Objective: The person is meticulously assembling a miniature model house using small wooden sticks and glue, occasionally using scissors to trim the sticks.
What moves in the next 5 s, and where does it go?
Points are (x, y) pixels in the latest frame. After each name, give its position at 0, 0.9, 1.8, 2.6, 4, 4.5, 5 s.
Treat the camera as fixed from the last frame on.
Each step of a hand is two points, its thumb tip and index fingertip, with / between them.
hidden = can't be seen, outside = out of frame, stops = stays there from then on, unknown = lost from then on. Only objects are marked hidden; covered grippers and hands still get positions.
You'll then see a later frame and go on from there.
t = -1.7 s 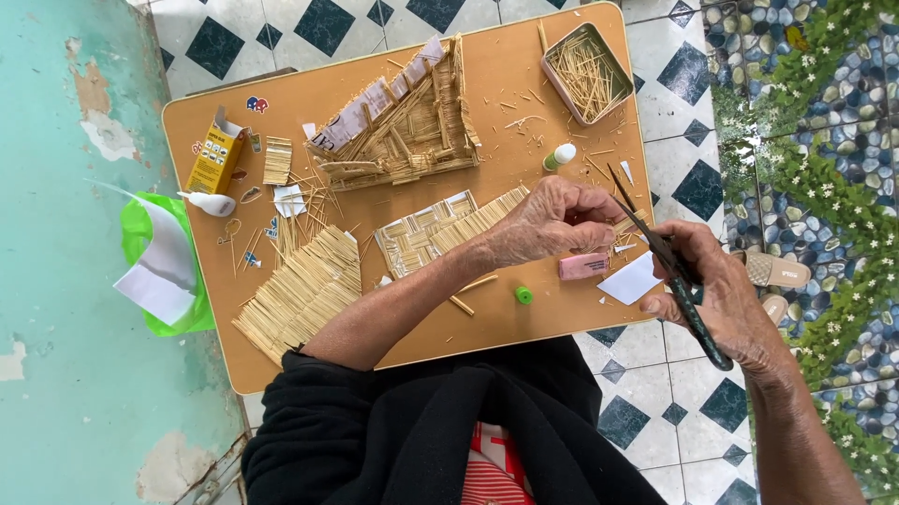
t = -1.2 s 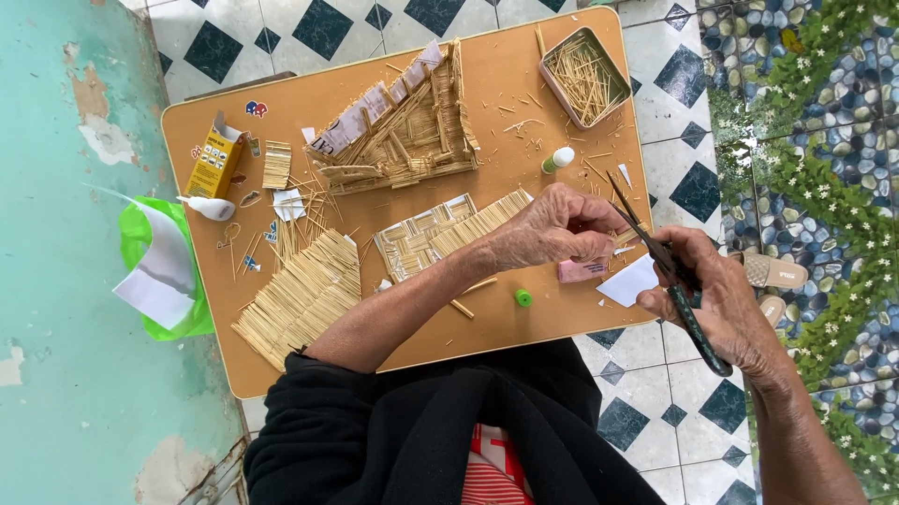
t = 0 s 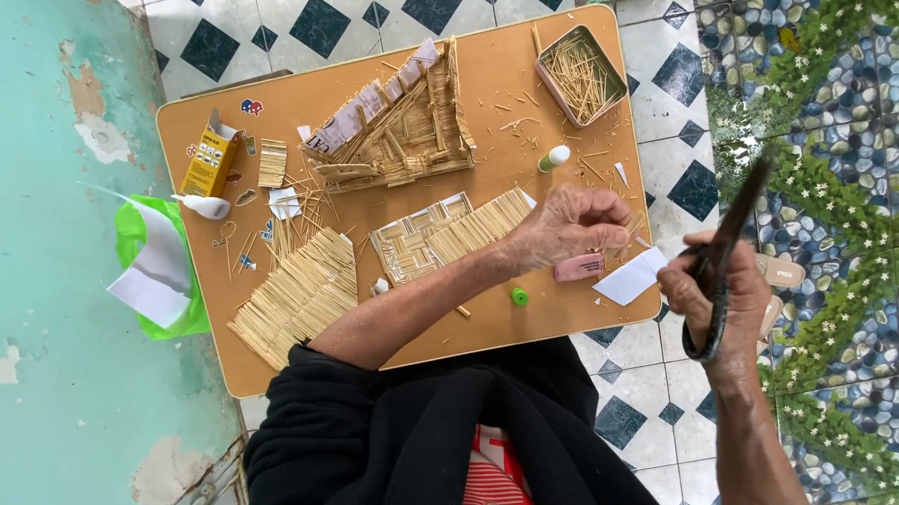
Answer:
large black scissors: (719, 252) (670, 200) (684, 201) (647, 235) (579, 78) stops
small bunch of wooden sticks: (631, 223) (600, 202) (603, 209) (605, 196) (511, 178) (542, 204) (558, 193)
left hand: (629, 237)/(627, 237) (608, 197)/(605, 186) (588, 218)/(597, 216) (588, 208)/(605, 191) (501, 186)/(496, 176) (532, 206)/(529, 193) (563, 195)/(557, 181)
right hand: (665, 274)/(687, 245) (596, 209)/(639, 183) (642, 231)/(651, 182) (621, 271)/(633, 216) (594, 112)/(601, 55) (562, 178)/(560, 169) (564, 192)/(566, 192)

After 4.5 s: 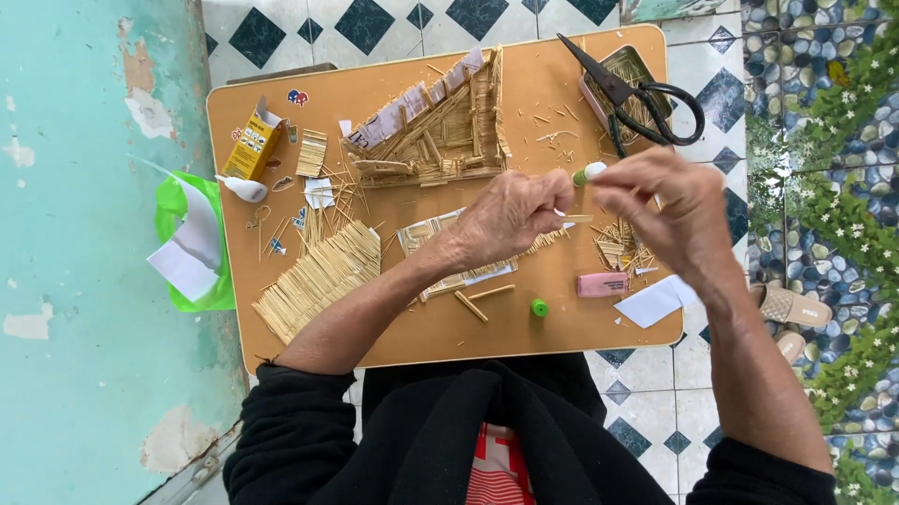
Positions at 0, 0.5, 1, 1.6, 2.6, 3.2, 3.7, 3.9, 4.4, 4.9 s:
small bunch of wooden sticks: (576, 219) (594, 209) (616, 178) (597, 170) (609, 177) (597, 170) (621, 168) (611, 170) (606, 175) (614, 172)
left hand: (565, 219)/(564, 207) (598, 212)/(595, 198) (577, 188)/(581, 166) (590, 195)/(596, 159) (594, 189)/(597, 169) stops
right hand: (598, 194)/(597, 186) (600, 210)/(602, 209) (626, 183)/(630, 189) (605, 172)/(610, 180) (615, 183)/(624, 190) (605, 176)/(612, 186) (629, 175)/(630, 187) (615, 178)/(616, 188) (612, 185)/(613, 193) (622, 181)/(624, 188)

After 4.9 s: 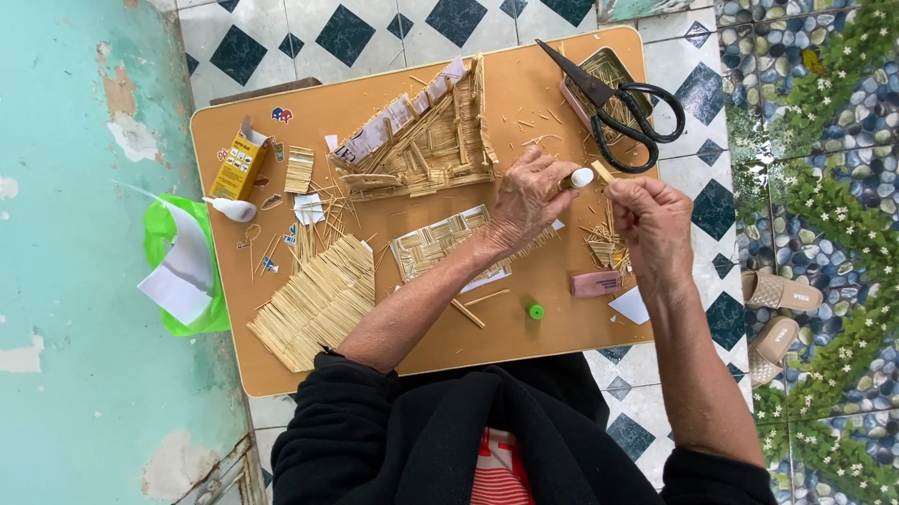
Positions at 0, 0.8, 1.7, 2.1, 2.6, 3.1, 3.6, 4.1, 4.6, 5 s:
small bunch of wooden sticks: (603, 173) (608, 180) (603, 184) (609, 170) (597, 177) (612, 170) (604, 196) (604, 220) (563, 219) (556, 215)
left hand: (582, 191)/(582, 173) (585, 196)/(587, 179) (585, 190)/(585, 174) (584, 190)/(584, 173) (586, 190)/(582, 176) (583, 192)/(581, 175) (575, 197)/(575, 175) (543, 188)/(568, 167) (521, 235)/(536, 232) (526, 246)/(539, 238)
right hand: (611, 181)/(613, 188) (617, 186)/(622, 191) (611, 181)/(612, 193) (616, 173)/(620, 186) (602, 178)/(610, 189) (624, 174)/(628, 185) (611, 204)/(614, 213) (615, 228)/(618, 231) (576, 223)/(579, 227) (564, 220)/(567, 226)

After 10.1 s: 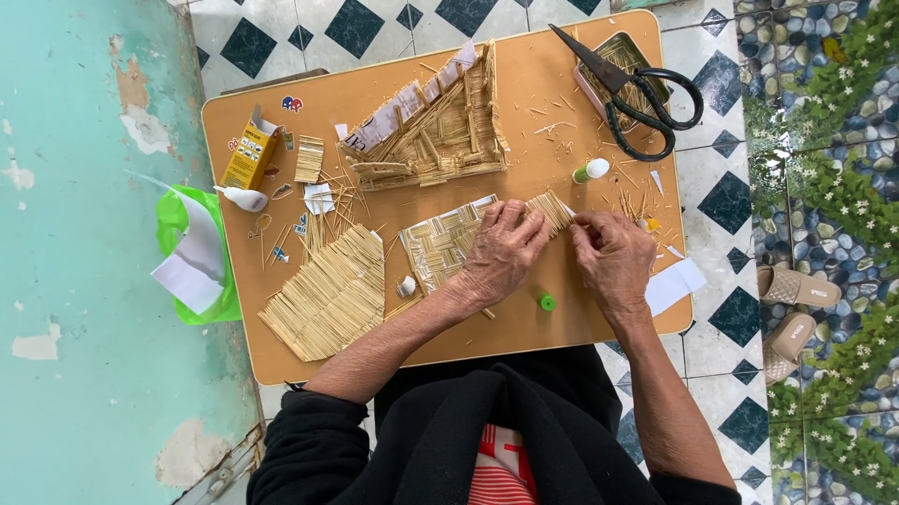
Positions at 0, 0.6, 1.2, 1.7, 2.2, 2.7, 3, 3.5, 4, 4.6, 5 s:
small bunch of wooden sticks: (562, 208) (565, 208) (563, 209) (569, 208) (567, 207) (587, 219) (590, 220) (582, 215) (565, 212) stops
left hand: (540, 233)/(544, 231) (539, 234)/(544, 231) (541, 234)/(544, 231) (539, 234)/(544, 231) (540, 233)/(543, 231) (538, 232)/(543, 228) (542, 232)/(560, 213) (545, 229)/(562, 212) (534, 231)/(545, 223) (536, 228)/(546, 223) (550, 233)/(553, 229)
right hand: (574, 224)/(575, 219) (577, 221)/(576, 218) (575, 224)/(575, 221) (583, 216)/(581, 213) (579, 216)/(579, 212) (601, 230)/(600, 225) (602, 231)/(602, 226) (591, 227)/(590, 226) (580, 220)/(582, 222) (584, 217)/(583, 220) (569, 226)/(571, 231)

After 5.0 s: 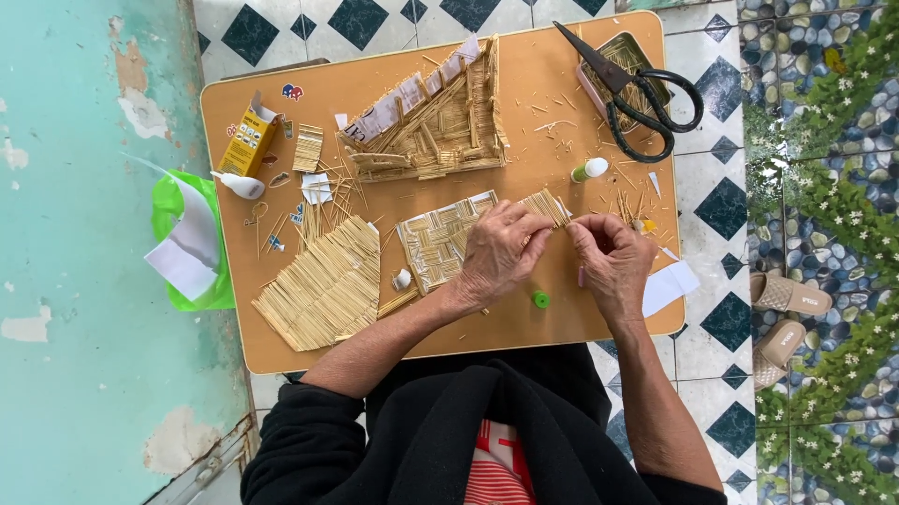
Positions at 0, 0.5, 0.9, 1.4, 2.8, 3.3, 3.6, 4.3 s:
small bunch of wooden sticks: (563, 212) (572, 219) (566, 218) (563, 217) (554, 231) hidden hidden hidden
left hand: (547, 230)/(550, 226) (539, 236)/(541, 231) (538, 236)/(542, 237) (532, 236)/(538, 236) (556, 232)/(556, 222) (529, 228)/(526, 223) (519, 234)/(516, 230) (514, 242)/(511, 239)
right hand: (567, 224)/(568, 229) (586, 229)/(587, 230) (575, 226)/(580, 231) (573, 227)/(577, 231) (552, 236)/(551, 236) (582, 228)/(584, 228) stops

